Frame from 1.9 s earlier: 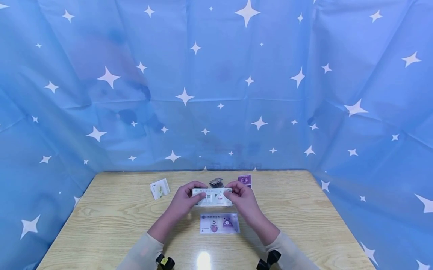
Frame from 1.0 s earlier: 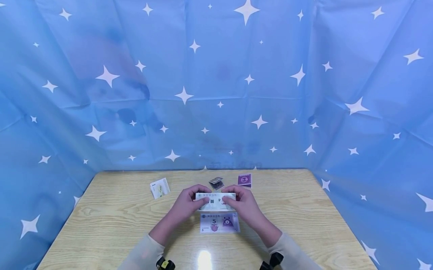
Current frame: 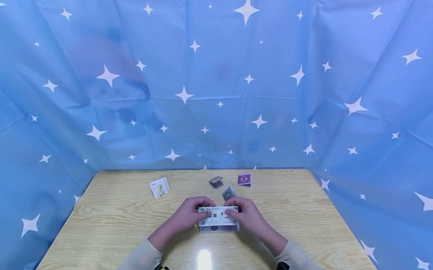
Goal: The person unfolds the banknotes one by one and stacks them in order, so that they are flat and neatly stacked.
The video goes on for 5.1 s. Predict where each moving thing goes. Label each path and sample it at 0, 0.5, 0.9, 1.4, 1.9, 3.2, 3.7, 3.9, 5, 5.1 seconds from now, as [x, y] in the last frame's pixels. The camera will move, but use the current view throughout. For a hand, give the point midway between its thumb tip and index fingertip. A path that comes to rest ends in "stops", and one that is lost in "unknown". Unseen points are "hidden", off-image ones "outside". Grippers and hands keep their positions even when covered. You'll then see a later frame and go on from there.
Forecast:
left hand: [219, 211] [219, 213] [219, 216] [219, 217] [217, 218] [217, 219] [214, 212] [208, 204] [162, 183] [162, 184]
right hand: [230, 210] [230, 213] [230, 215] [230, 216] [230, 217] [230, 217] [228, 211] [223, 208] [178, 185] [175, 183]

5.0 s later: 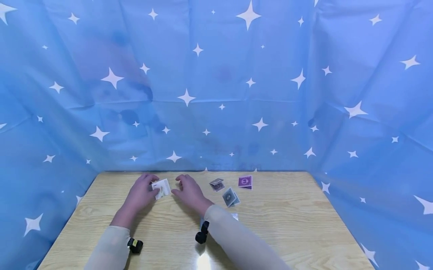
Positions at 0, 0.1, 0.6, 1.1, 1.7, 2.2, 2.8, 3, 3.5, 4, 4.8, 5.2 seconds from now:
white one-yuan banknote: [161, 189] [161, 189] [161, 190] [161, 191] [161, 192] [162, 192] [164, 189] [165, 185] [171, 182] [186, 185] [207, 198] [212, 200]
left hand: [163, 185] [163, 185] [165, 191] [166, 194] [165, 194] [167, 194] [168, 184] [169, 180] [173, 177] [187, 186] [208, 200] [214, 203]
right hand: [179, 186] [177, 184] [169, 189] [169, 191] [169, 191] [169, 191] [172, 187] [175, 182] [180, 184] [195, 181] [216, 192] [221, 196]

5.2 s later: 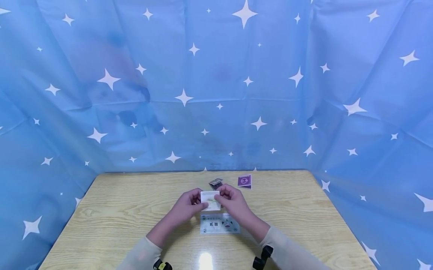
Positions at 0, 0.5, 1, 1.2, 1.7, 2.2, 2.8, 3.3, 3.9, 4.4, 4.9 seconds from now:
white one-yuan banknote: [210, 200] [212, 202] [212, 202] [211, 201] [214, 206] [217, 207] [218, 206] [218, 207] [219, 211] [220, 217] [220, 221]
left hand: [213, 203] [214, 197] [214, 196] [214, 195] [216, 198] [213, 197] [212, 199] [212, 200] [213, 205] [214, 212] [214, 215]
right hand: [220, 196] [222, 197] [222, 195] [223, 195] [224, 203] [225, 202] [227, 200] [230, 199] [233, 203] [233, 210] [232, 213]

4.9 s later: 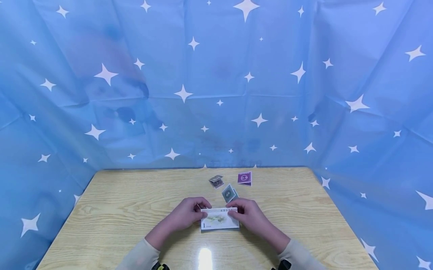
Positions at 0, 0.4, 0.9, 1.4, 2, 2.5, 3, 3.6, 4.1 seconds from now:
left hand: [214, 212] [213, 213] [214, 214] [214, 215] [213, 215] [213, 214] [221, 200] [245, 177] [250, 174]
right hand: [232, 211] [232, 212] [232, 213] [231, 214] [231, 214] [233, 213] [243, 202] [255, 177] [254, 174]

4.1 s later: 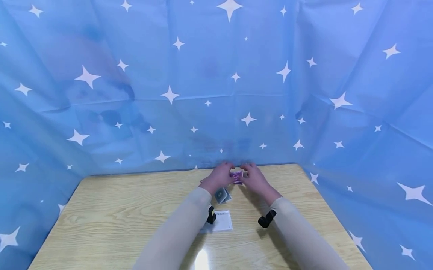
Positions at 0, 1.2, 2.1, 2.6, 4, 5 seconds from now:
magenta banknote: [237, 178] [237, 179] [237, 178] [238, 177] [241, 172] [224, 190]
left hand: [241, 174] [239, 177] [240, 175] [241, 176] [243, 169] [225, 189]
right hand: [245, 173] [244, 179] [244, 180] [245, 179] [250, 169] [232, 186]

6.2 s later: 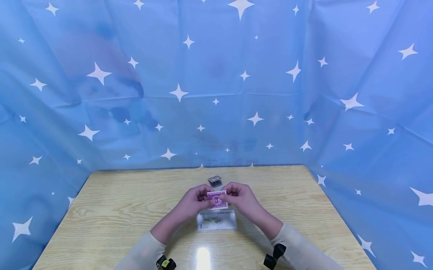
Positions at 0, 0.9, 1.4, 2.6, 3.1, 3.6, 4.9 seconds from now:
magenta banknote: [217, 200] [217, 200] [215, 198] [217, 204] [217, 212] [217, 216] [216, 220]
left hand: [220, 200] [221, 197] [213, 197] [212, 203] [212, 208] [212, 211] [212, 216]
right hand: [226, 196] [227, 195] [232, 194] [235, 200] [233, 206] [232, 210] [231, 214]

